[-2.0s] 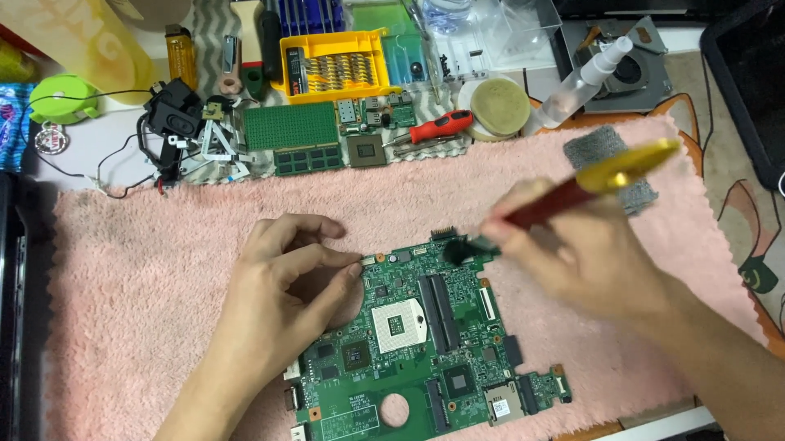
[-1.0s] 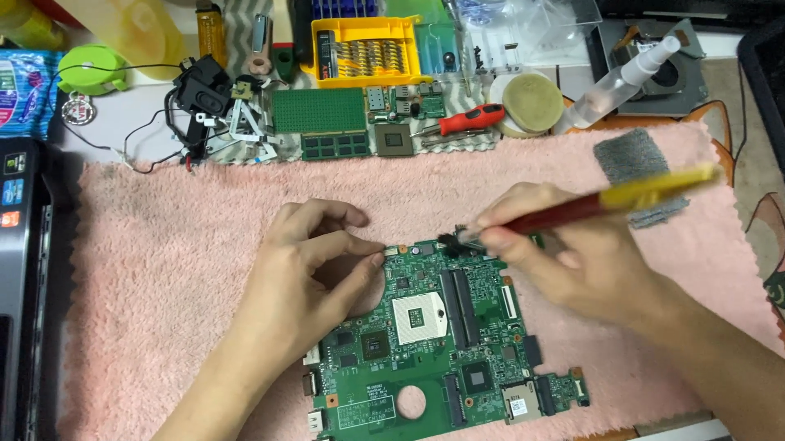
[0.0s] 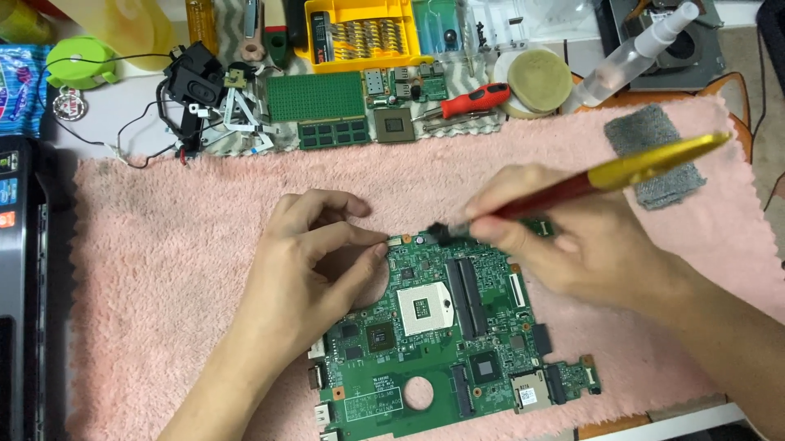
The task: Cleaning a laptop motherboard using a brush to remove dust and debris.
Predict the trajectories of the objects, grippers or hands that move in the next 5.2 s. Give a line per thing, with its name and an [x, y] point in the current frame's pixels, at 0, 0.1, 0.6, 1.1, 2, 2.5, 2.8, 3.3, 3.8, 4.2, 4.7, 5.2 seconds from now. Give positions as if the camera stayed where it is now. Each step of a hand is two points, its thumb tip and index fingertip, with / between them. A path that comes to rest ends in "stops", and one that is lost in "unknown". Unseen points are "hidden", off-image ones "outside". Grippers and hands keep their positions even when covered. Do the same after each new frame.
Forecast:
red and yellow handled paintbrush: [572, 187] [578, 187] [584, 204] [622, 185] [574, 206] [564, 198] [547, 187] [539, 187] [541, 177] [527, 181] [524, 224] [514, 197]
right hand: [484, 224]/[474, 220] [494, 233]/[481, 226] [498, 238]/[487, 237] [542, 221]/[546, 221] [484, 247]/[474, 229] [471, 220]/[465, 205] [465, 212]/[458, 203] [466, 229]/[458, 222] [463, 216]/[458, 209] [451, 223]/[449, 218] [433, 247]/[433, 233] [424, 234]/[422, 220]

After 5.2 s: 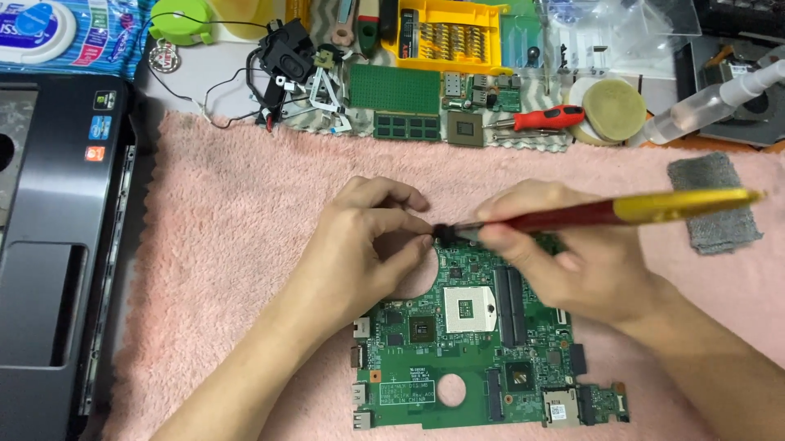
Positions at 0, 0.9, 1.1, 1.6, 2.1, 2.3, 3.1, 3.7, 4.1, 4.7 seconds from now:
red and yellow handled paintbrush: [592, 214] [559, 219] [579, 204] [604, 236] [634, 221] [593, 230] [548, 252] [540, 252] [547, 268] [571, 241]
left hand: [428, 244]/[435, 238] [429, 242]/[431, 236] [425, 243]/[433, 238] [452, 320]/[449, 241] stops
right hand: [492, 236]/[492, 222] [475, 251]/[469, 233] [489, 236]/[481, 228] [509, 259]/[493, 243] [551, 251]/[540, 239] [508, 255]/[496, 238] [487, 280]/[467, 268] [493, 278]/[491, 274] [489, 288]/[480, 283] [488, 271]/[475, 252]

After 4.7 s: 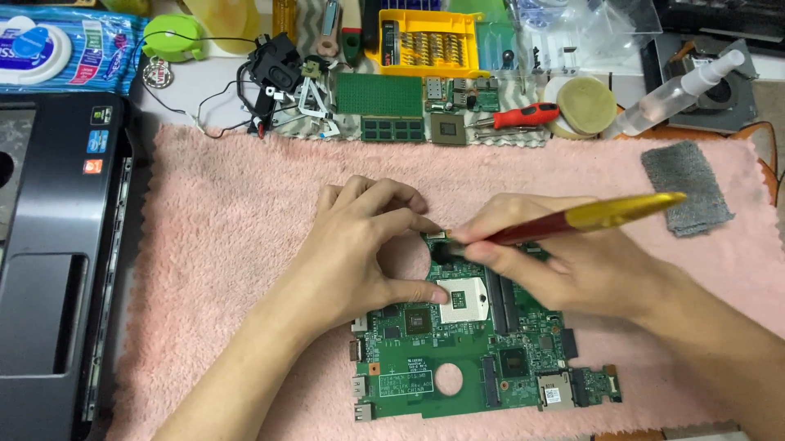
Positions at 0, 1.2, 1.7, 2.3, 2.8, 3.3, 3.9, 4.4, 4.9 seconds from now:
red and yellow handled paintbrush: [552, 224] [666, 186] [644, 209] [684, 203] [688, 215] [701, 196] [694, 205] [702, 218] [710, 227]
right hand: [477, 258]/[464, 241] [577, 226]/[567, 217] [568, 237]/[547, 225] [606, 230]/[591, 222] [597, 237]/[581, 223] [612, 229]/[594, 222] [600, 224]/[586, 216] [619, 237]/[605, 236] [615, 232]/[607, 224]

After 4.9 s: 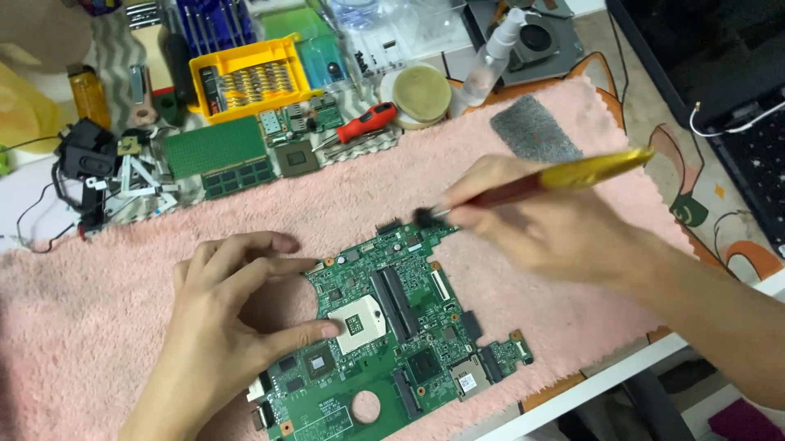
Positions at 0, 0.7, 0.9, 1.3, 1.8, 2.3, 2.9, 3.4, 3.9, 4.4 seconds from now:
red and yellow handled paintbrush: [530, 186] [543, 148] [537, 163] [515, 152] [512, 158] [489, 181] [500, 174] [493, 173] [481, 182] [491, 185]
right hand: [458, 216]/[450, 210] [475, 190]/[469, 198] [475, 195]/[465, 199] [464, 198]/[461, 205] [454, 201]/[442, 197] [440, 212]/[435, 214] [435, 208]/[432, 201] [435, 206]/[436, 215] [428, 216]/[431, 232] [434, 226]/[435, 233]

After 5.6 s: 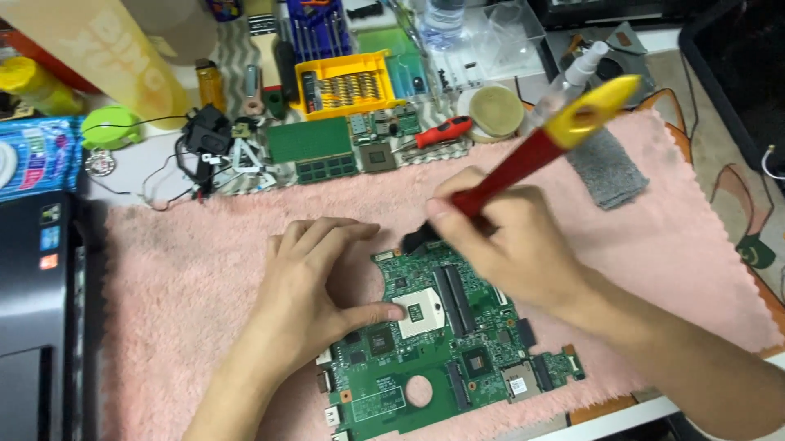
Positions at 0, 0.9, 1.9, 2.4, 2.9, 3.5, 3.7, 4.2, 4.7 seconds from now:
red and yellow handled paintbrush: [521, 162] [450, 214] [506, 202] [530, 198] [546, 193] [455, 224] [458, 238] [472, 216] [538, 215]
left hand: [404, 321]/[380, 233] [401, 323]/[381, 255] stops
right hand: [433, 212]/[427, 222] [405, 256]/[405, 251] [455, 247]/[449, 243] [479, 242]/[471, 236] [513, 224]/[512, 225] [403, 269]/[401, 262] [399, 274]/[397, 259] [437, 260]/[434, 252] [485, 253]/[480, 247]

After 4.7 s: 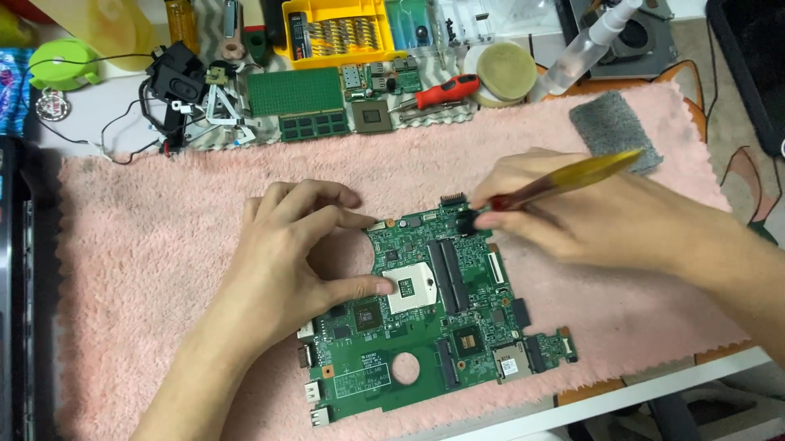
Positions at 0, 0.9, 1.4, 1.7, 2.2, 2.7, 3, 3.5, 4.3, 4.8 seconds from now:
red and yellow handled paintbrush: [546, 186] [470, 169] [644, 136] [555, 168] [564, 245] [683, 214] [659, 224] [582, 222] [565, 229] [577, 197]
left hand: [390, 298]/[372, 230] [391, 297]/[368, 207] [390, 299]/[374, 224] [388, 299]/[373, 224] [390, 304]/[371, 220] [393, 255]/[376, 227] [387, 240]/[373, 221] [383, 241]/[374, 223] stops
right hand: [485, 226]/[480, 219] [410, 222]/[405, 211] [545, 185]/[544, 174] [444, 221]/[440, 209] [452, 251]/[443, 240] [584, 227]/[584, 196] [540, 244]/[546, 219] [508, 247]/[499, 233] [485, 268]/[457, 253] [501, 243]/[477, 223]

